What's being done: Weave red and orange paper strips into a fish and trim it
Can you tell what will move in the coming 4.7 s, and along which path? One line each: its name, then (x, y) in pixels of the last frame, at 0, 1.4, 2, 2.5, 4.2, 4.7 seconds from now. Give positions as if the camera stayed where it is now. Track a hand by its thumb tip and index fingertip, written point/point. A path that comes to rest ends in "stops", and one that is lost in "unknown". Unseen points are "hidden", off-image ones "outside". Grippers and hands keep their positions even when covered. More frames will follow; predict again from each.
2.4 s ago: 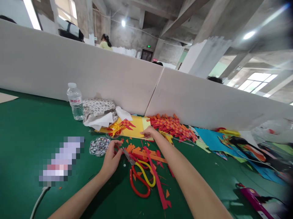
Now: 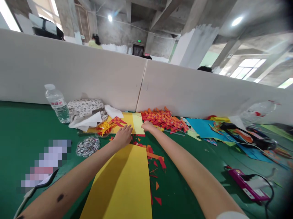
pale yellow paper sheet: (138, 123) (138, 123) (138, 123) (138, 123) (134, 117) (134, 117)
long orange paper strip: (155, 156) (155, 156) (155, 156) (155, 156) (153, 129) (150, 134)
left hand: (130, 137)/(133, 129) (130, 134)/(131, 133) (142, 132)/(139, 129) (137, 133)/(139, 132) (129, 114)/(127, 116) (128, 115)/(128, 116)
right hand: (139, 126)/(141, 125) (155, 132)/(158, 132) (150, 133)/(156, 134) (161, 136)/(163, 134) (157, 134)/(160, 140) (155, 138)/(159, 144)

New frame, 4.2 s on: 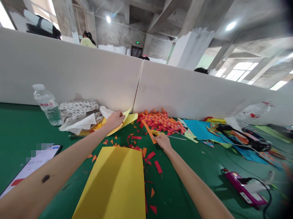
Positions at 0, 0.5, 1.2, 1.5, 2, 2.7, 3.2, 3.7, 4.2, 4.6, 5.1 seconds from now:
pale yellow paper sheet: (130, 119) (129, 119) (135, 127) (134, 127) (133, 125) (133, 121) (146, 98) (111, 159) (106, 157) stops
long orange paper strip: (149, 131) (146, 136) (147, 140) stops
left hand: (124, 116)/(122, 118) (124, 117)/(123, 118) (128, 129)/(127, 124) (123, 137)/(123, 127) unknown
right hand: (153, 136)/(156, 143) (151, 140)/(155, 147) (129, 117)/(132, 117) (132, 122)/(134, 121) (133, 126)/(136, 126) (133, 121)/(135, 121) (156, 95)/(156, 93) (114, 196)/(113, 169) (112, 190)/(109, 167) (110, 194)/(107, 173) (112, 193)/(106, 176)

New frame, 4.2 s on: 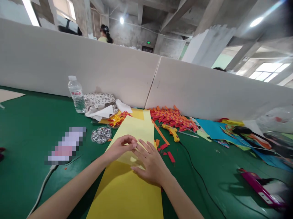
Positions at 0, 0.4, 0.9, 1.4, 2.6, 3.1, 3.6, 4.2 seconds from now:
left hand: (137, 144)/(136, 143) (138, 153)/(133, 148) (139, 152)/(134, 152) (136, 158)/(137, 152) (139, 152)/(140, 148) (139, 152)/(140, 149) (132, 144)/(135, 138) (132, 157)/(130, 162)
right hand: (134, 168)/(130, 148) (132, 171)/(128, 154) (133, 170)/(127, 156) (135, 172)/(129, 159) (136, 166)/(132, 158) (137, 166)/(132, 158) (137, 165)/(135, 148) (157, 147)/(152, 145)

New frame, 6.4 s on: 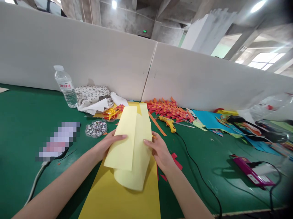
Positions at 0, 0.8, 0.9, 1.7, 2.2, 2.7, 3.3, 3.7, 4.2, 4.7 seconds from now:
pale yellow paper sheet: (130, 146) (134, 147) (134, 147) (138, 142) (141, 132) (132, 144) (130, 161) (130, 161) (130, 163) (130, 164)
left hand: (126, 136)/(127, 131) (128, 132)/(122, 122) (125, 130)/(124, 123) (132, 142)/(131, 134) (121, 127)/(124, 127) (124, 131)/(126, 130) (126, 132)/(126, 129) (125, 131)/(125, 128) stops
right hand: (147, 138)/(150, 133) (146, 140)/(149, 133) (147, 140)/(150, 131) (150, 135)/(150, 131) (149, 137)/(151, 131) (143, 144)/(144, 137) (144, 141)/(142, 142) (144, 140)/(144, 140) (147, 138)/(148, 139) (146, 139)/(147, 138)

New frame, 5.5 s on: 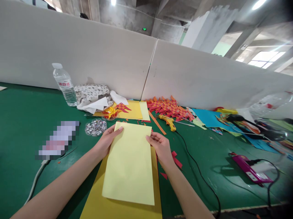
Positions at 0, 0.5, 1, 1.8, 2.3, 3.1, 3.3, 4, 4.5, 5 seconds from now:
pale yellow paper sheet: (130, 162) (130, 162) (127, 162) (132, 150) (130, 135) (135, 131) (138, 128) (135, 124) (137, 131) (137, 130)
left hand: (124, 128)/(125, 125) (124, 129)/(125, 125) (118, 124)/(120, 127) (126, 131)/(128, 132) (120, 123)/(122, 124) (120, 124)/(123, 128) (125, 129)/(123, 135) (123, 127)/(120, 134) (126, 130)/(122, 134) (125, 131)/(120, 136)
right hand: (147, 137)/(147, 136) (146, 137)/(147, 136) (145, 138)/(147, 137) (153, 133)/(155, 131) (146, 138)/(147, 136) (150, 134)/(151, 133) (153, 132)/(154, 131) (152, 134)/(153, 131) (154, 132)/(157, 131) (154, 132)/(157, 133)

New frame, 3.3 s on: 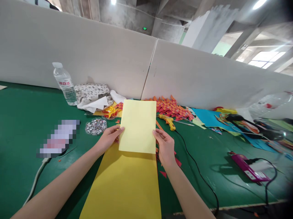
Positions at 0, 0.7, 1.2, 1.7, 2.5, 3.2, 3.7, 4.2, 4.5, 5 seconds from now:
pale yellow paper sheet: (138, 127) (135, 123) (137, 130) (137, 129) (137, 129) (138, 129) (133, 131) (136, 146) (138, 152) (135, 161)
left hand: (125, 128)/(123, 133) (123, 126)/(120, 133) (126, 129)/(122, 133) (125, 130)/(120, 135) (125, 130)/(123, 134) (128, 131)/(118, 139) (122, 125)/(125, 133) (123, 128)/(121, 139) (124, 129)/(120, 142) (120, 125)/(117, 138)
right hand: (153, 131)/(154, 130) (152, 132)/(152, 130) (154, 131)/(156, 130) (153, 131)/(157, 132) (153, 132)/(157, 132) (155, 131)/(159, 133) (150, 134)/(154, 132) (148, 135)/(152, 125) (149, 133)/(148, 126) (147, 135)/(143, 134)

